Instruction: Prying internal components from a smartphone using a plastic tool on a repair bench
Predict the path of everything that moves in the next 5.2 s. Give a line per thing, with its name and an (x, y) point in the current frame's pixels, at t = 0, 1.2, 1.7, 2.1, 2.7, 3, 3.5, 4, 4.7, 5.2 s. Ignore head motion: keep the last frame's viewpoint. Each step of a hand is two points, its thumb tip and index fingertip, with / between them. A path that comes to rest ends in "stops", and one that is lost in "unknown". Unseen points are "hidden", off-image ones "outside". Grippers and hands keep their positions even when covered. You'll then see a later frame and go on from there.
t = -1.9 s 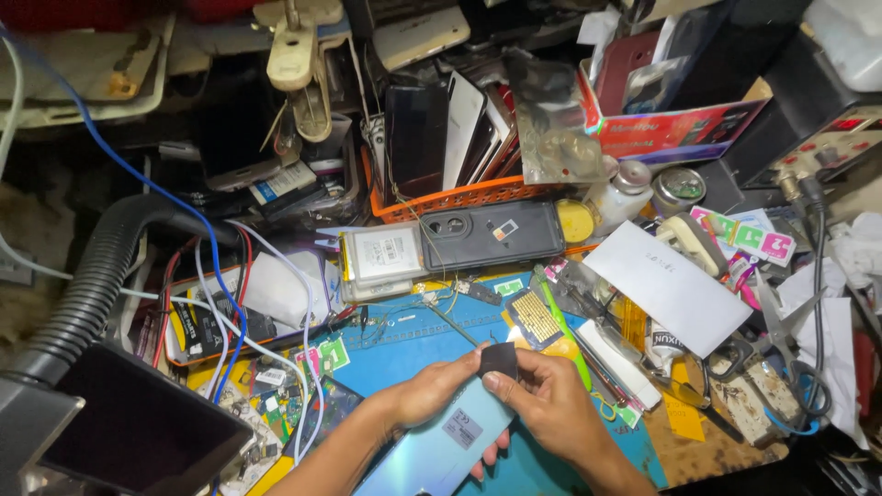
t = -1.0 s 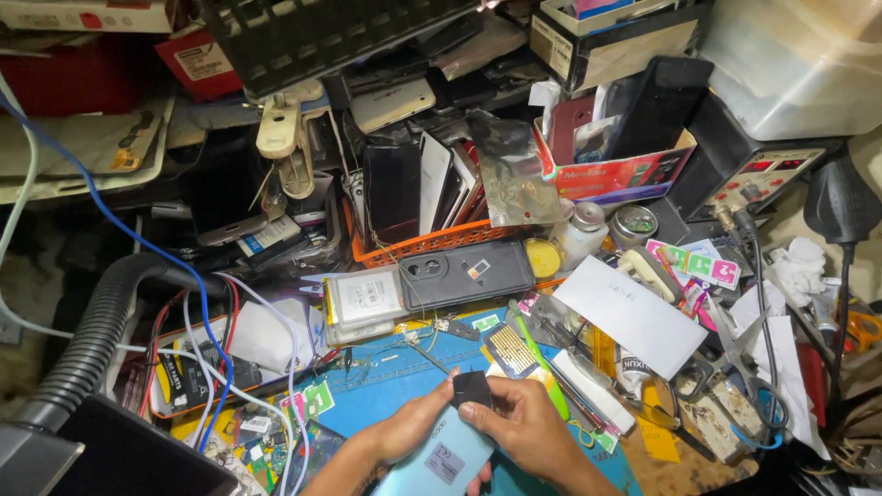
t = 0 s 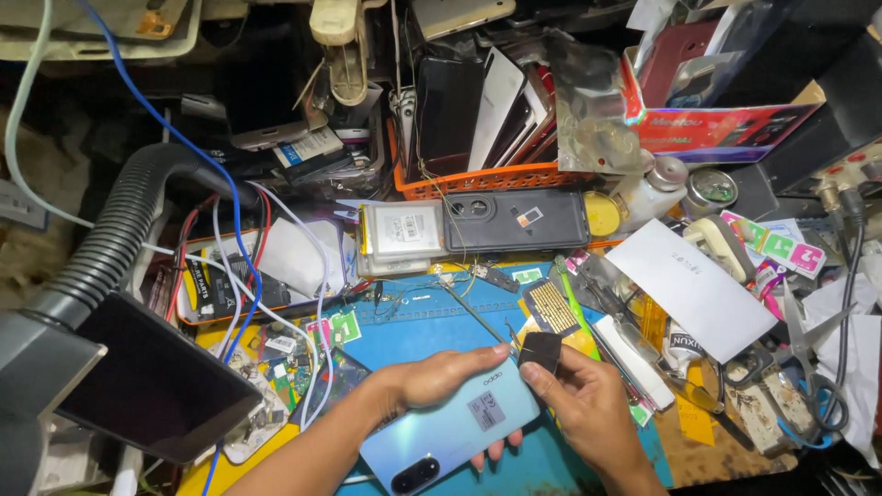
blue Oppo smartphone: (449, 427) (455, 436) (493, 335) (451, 307) (449, 316) (448, 317) (462, 321) (467, 322) (468, 324) (460, 317)
small black plastic pry sheet: (540, 351) (535, 349) (625, 327) (565, 343) (560, 354) (556, 355) (551, 368) (557, 376) (546, 370) (562, 357)
left hand: (511, 349)/(521, 432) (507, 333)/(529, 427) (516, 396)/(513, 270) (368, 280)/(489, 255) (410, 295)/(489, 289) (414, 299)/(496, 298) (444, 295)/(504, 282) (479, 306)/(486, 289) (489, 310)/(496, 296) (459, 290)/(471, 281)
right hand: (529, 368)/(516, 353) (513, 370)/(506, 348) (590, 331)/(590, 320) (535, 356)/(529, 349) (530, 363)/(523, 367) (531, 370)/(522, 370) (536, 386)/(527, 385) (543, 386)/(539, 386) (537, 380)/(530, 371) (545, 370)/(541, 359)

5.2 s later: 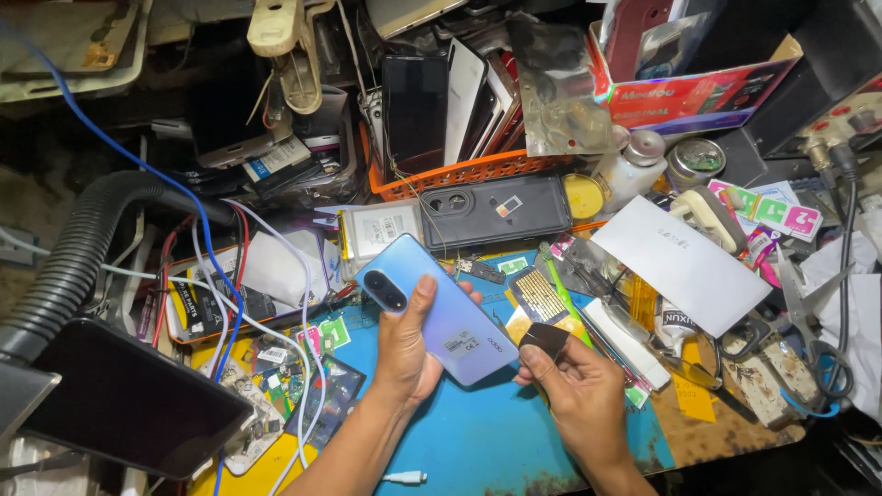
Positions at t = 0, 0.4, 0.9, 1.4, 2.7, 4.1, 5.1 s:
small black plastic pry sheet: (544, 340) (548, 352) (547, 361) (532, 365) (527, 366) (504, 370) (511, 373)
black card with gold print: (536, 295) (536, 295) (536, 295) (536, 295) (580, 351) (553, 356) (565, 345)
left hand: (431, 281)/(448, 272) (414, 278)/(434, 269) (405, 275)/(427, 262) (409, 276)/(431, 262) (392, 275)/(440, 244) (329, 275)/(430, 227) (333, 274)/(434, 230)
right hand: (527, 354)/(525, 344) (522, 351)/(519, 347) (509, 359)/(508, 353) (501, 368)/(499, 359) (547, 363)/(550, 365) (525, 356)/(518, 351) (552, 372)/(594, 307)

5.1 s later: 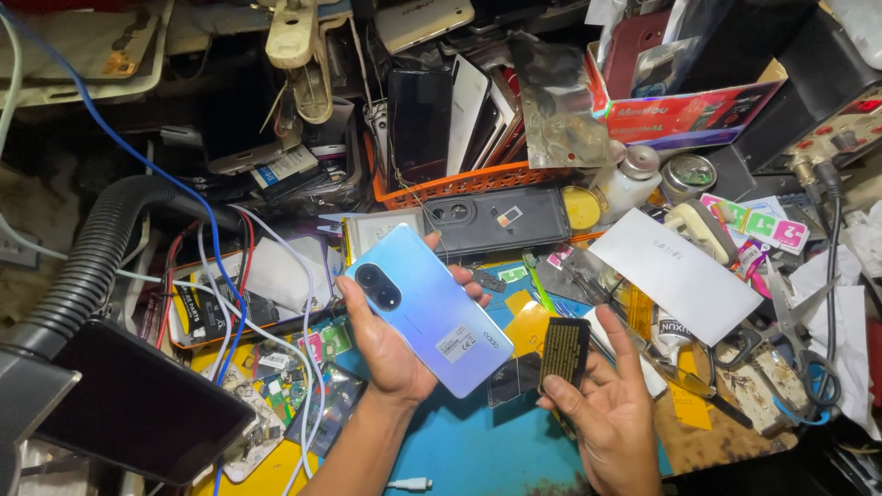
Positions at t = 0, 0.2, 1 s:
right hand: (551, 381)/(591, 317) (540, 377)/(541, 361) (528, 368)/(524, 360)

